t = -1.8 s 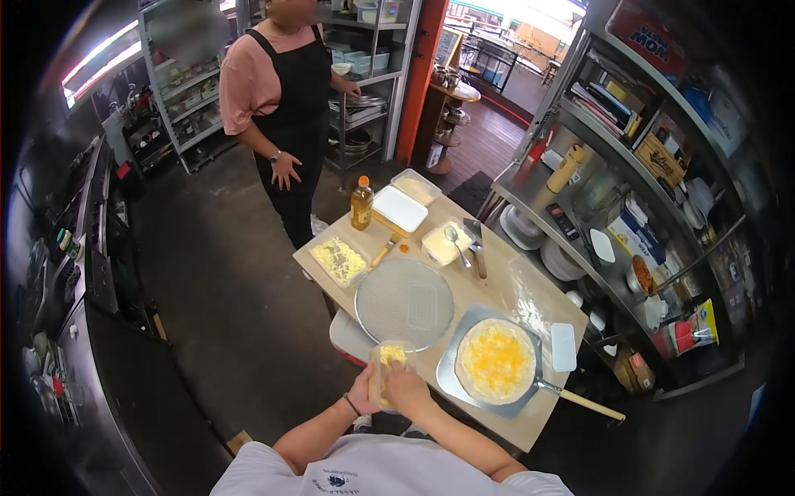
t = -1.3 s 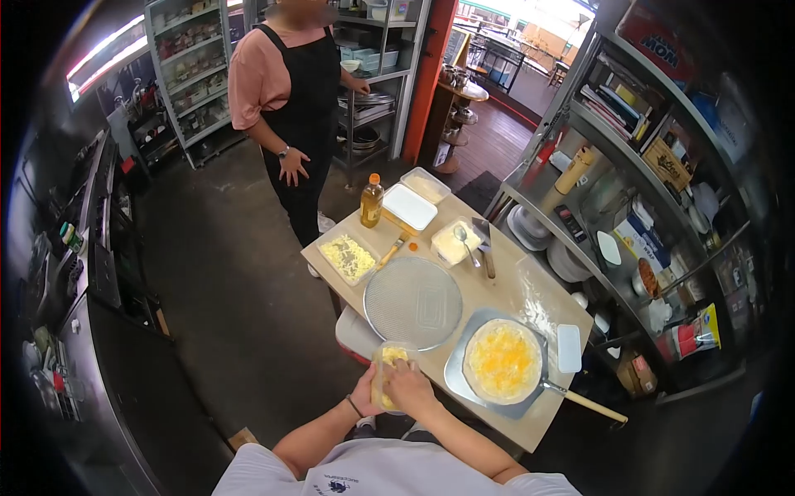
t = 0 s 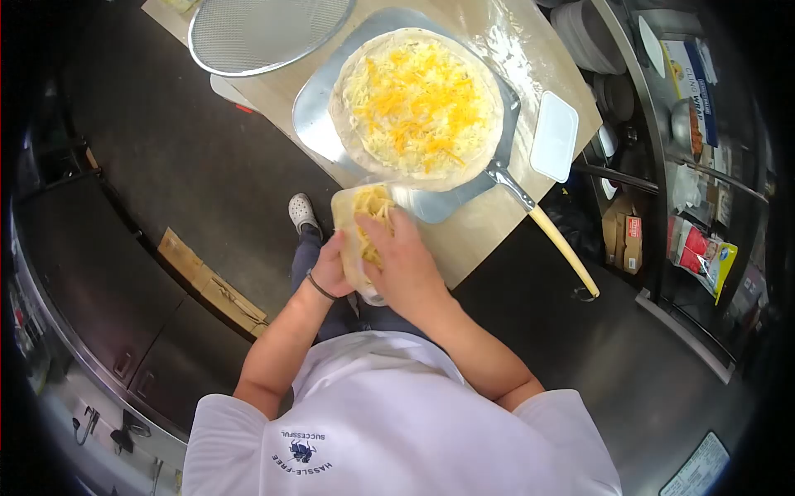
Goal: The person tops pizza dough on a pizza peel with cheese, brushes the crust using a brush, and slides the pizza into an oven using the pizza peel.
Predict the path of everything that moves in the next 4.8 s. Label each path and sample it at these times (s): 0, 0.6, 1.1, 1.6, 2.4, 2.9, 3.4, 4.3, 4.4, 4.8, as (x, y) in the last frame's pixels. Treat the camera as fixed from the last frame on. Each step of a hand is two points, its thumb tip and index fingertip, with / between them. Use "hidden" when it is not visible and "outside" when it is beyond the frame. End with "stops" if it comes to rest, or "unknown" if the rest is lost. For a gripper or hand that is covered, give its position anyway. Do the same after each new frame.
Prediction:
small clear tub of shredded yellow cheese: (366, 236) (380, 221) (293, 241) (276, 248) (280, 248) (293, 247) (354, 221) (318, 226) (310, 227) (287, 235)
left hand: (333, 226)/(379, 210) (333, 200)/(392, 191) (247, 239)/(304, 211) (229, 250)/(281, 219) (233, 249)/(283, 220) (243, 245)/(298, 220) (311, 227)/(361, 199) (266, 222)/(323, 192) (256, 227)/(314, 194) (232, 245)/(289, 204)
right hand: (370, 250)/(362, 226) (449, 179)/(446, 159) (462, 63)/(448, 53) (425, 105)/(407, 98) (388, 103)/(383, 91) (486, 110)/(481, 100) (361, 258)/(359, 240) (479, 113)/(475, 106) (452, 120)/(446, 113) (443, 80)/(439, 73)

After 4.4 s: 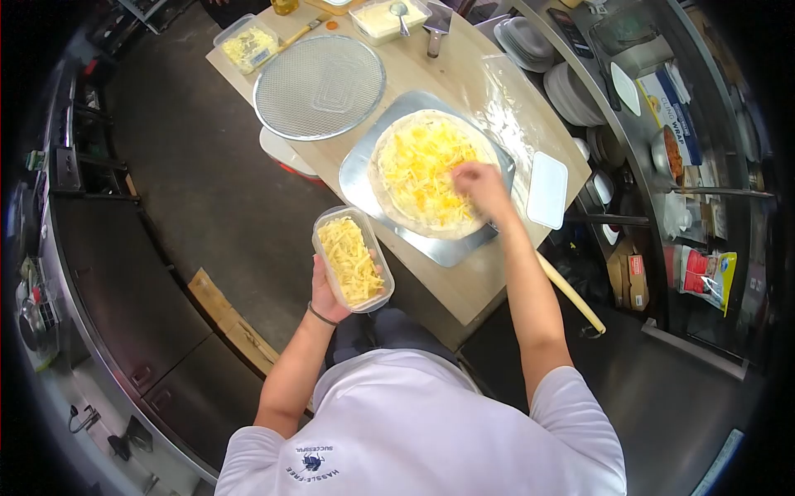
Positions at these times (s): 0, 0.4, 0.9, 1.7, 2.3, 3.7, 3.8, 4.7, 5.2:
small clear tub of shredded yellow cheese: (353, 259) (336, 261) (341, 228) (288, 93) (289, 73) (341, 129) (345, 126) (285, 22) (270, 23)
wide clear tub of shredded pale cheese: (248, 45) (248, 45) (248, 45) (248, 45) (248, 45) (248, 45) (248, 45) (249, 56) (232, 69)
left hand: (312, 253)/(356, 236) (294, 262)/(338, 240) (295, 217)/(348, 200) (261, 65)/(302, 75) (267, 54)/(300, 60) (317, 94)/(359, 104) (313, 94)/(358, 104) (230, 66)/(228, 73) (212, 68)/(208, 65)
right hand: (459, 182)/(454, 177) (451, 151)/(448, 146) (437, 219)/(438, 213) (300, 79)/(310, 83) (269, 61)/(272, 54) (479, 145)/(473, 146) (411, 139)/(407, 141) (297, 9)/(301, 11) (228, 36)/(230, 29)

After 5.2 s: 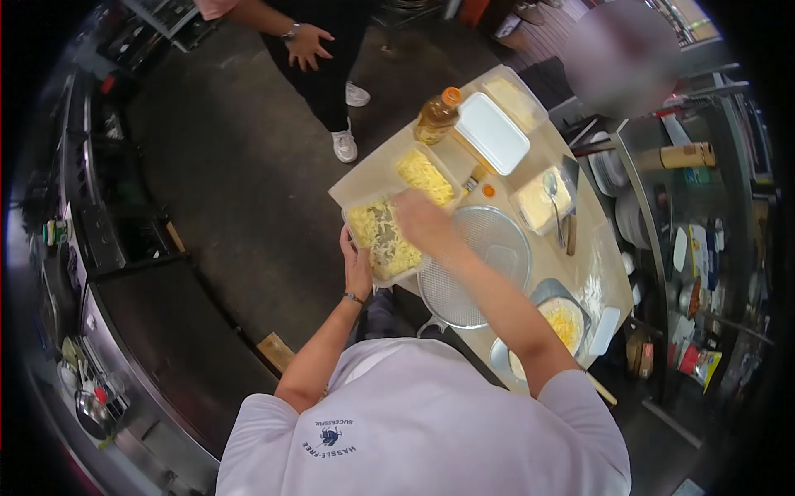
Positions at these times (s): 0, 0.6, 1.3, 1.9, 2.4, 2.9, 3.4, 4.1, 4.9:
wide clear tub of shredded pale cheese: (385, 238) (451, 273) (536, 358) (508, 343) (498, 341) (483, 339) (490, 343) (507, 343) (511, 343)
left hand: (366, 244)/(347, 223) (434, 285)/(417, 252) (526, 362)/(529, 336) (495, 353)/(490, 326) (483, 353)/(474, 327) (469, 352)/(458, 326) (475, 355)/(467, 329) (493, 354)/(486, 329) (500, 352)/(494, 328)
right hand: (398, 221)/(396, 205) (429, 284)/(431, 268) (562, 377)/(562, 369) (578, 348)/(581, 339) (581, 325)/(580, 319) (554, 321)/(552, 313) (547, 325)/(546, 320) (498, 367)/(504, 358) (553, 373)/(551, 369)

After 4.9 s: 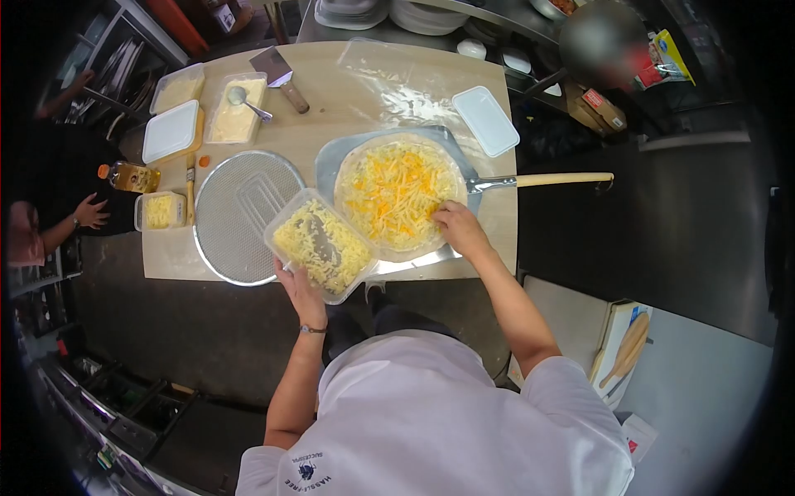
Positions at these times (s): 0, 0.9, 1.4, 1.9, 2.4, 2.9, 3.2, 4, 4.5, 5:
wide clear tub of shredded pale cheese: (320, 244) (340, 253) (321, 242) (305, 259) (289, 269) (283, 277) (296, 266) (277, 258) (159, 284) (167, 255)
left hand: (302, 267)/(280, 251) (324, 279)/(299, 257) (312, 267)/(286, 250) (293, 284)/(268, 272) (277, 296)/(254, 282) (273, 305)/(252, 291) (285, 292)/(260, 280) (265, 285)/(243, 279) (156, 302)/(150, 306) (191, 297)/(199, 296)
right hand: (442, 220)/(435, 218) (347, 276)/(342, 270) (348, 266)/(343, 264) (372, 160)/(363, 157) (365, 168)/(363, 165) (304, 310)/(301, 303) (310, 303)/(308, 301) (392, 244)/(393, 241) (426, 230)/(421, 224) (194, 87)/(205, 87)

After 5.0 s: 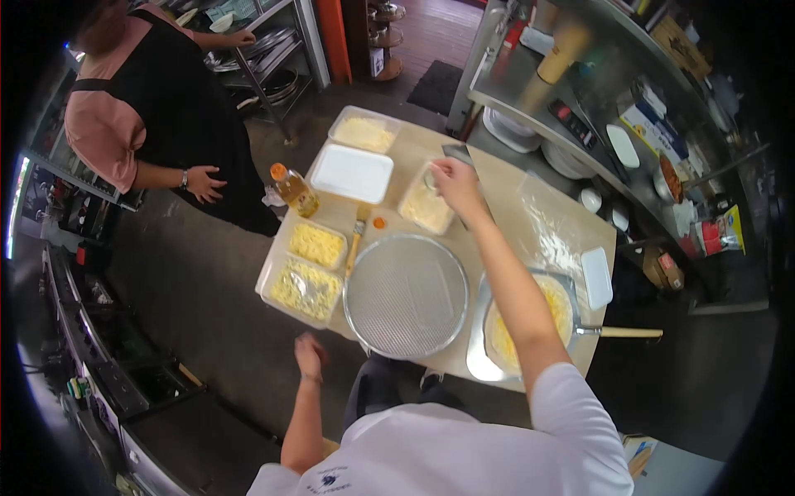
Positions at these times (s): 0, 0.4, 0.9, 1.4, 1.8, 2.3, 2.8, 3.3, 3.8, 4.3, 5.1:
long clear tub of grated cheese: (365, 130) (367, 132) (391, 126) (422, 305) (491, 364) (463, 397) (452, 410) (482, 405) (449, 408) (479, 397) (505, 392)
clear plastic tub lid: (365, 128) (367, 130) (393, 122) (425, 301) (494, 357) (515, 399) (513, 421) (567, 405) (608, 357) (596, 381) (581, 406)
left hand: (307, 336)/(315, 338) (330, 357)/(336, 353) (331, 214)/(351, 180) (399, 304)/(427, 284) (457, 354)/(480, 333) (437, 374)/(472, 353) (414, 398)/(459, 376) (447, 388)/(492, 378) (424, 392)/(459, 383) (452, 379)/(487, 374) (478, 370)/(513, 368)
right hand: (431, 165)/(433, 167) (389, 136)/(388, 144) (426, 145)/(422, 150) (446, 372)/(462, 315) (497, 404)/(504, 370) (535, 392)/(535, 380) (524, 422)/(524, 414) (585, 415)/(583, 408) (612, 368)/(614, 361) (606, 387)/(608, 379) (593, 413)/(589, 407)

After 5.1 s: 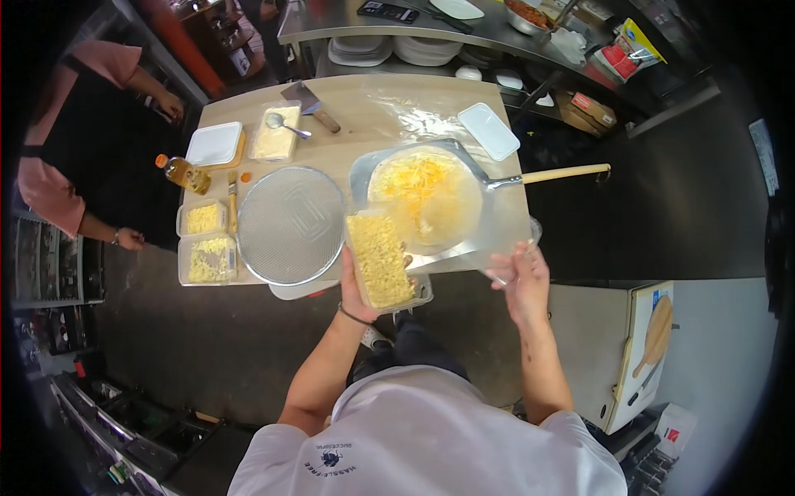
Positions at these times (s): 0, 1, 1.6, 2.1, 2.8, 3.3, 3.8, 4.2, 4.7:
long clear tub of grated cheese: (383, 259) (363, 267) (390, 263) (388, 252) (363, 278) (352, 280) (321, 279) (317, 295) (312, 275)
clear plastic tub lid: (478, 236) (519, 187) (441, 235) (460, 226) (508, 180) (441, 192) (305, 301) (305, 312) (306, 295)
left hand: (341, 247)/(387, 233) (323, 258)/(365, 242) (346, 250)/(399, 238) (348, 242)/(393, 228) (328, 266)/(367, 250) (323, 270)/(356, 255) (292, 281)/(318, 257) (285, 294)/(307, 269) (279, 275)/(303, 247)
right hand: (520, 247)/(514, 244) (532, 200)/(534, 196) (482, 253)/(483, 245) (507, 246)/(504, 240) (529, 192)/(529, 189) (479, 205)/(483, 196) (357, 326)/(335, 315) (366, 219)/(365, 216) (411, 187)/(406, 181)

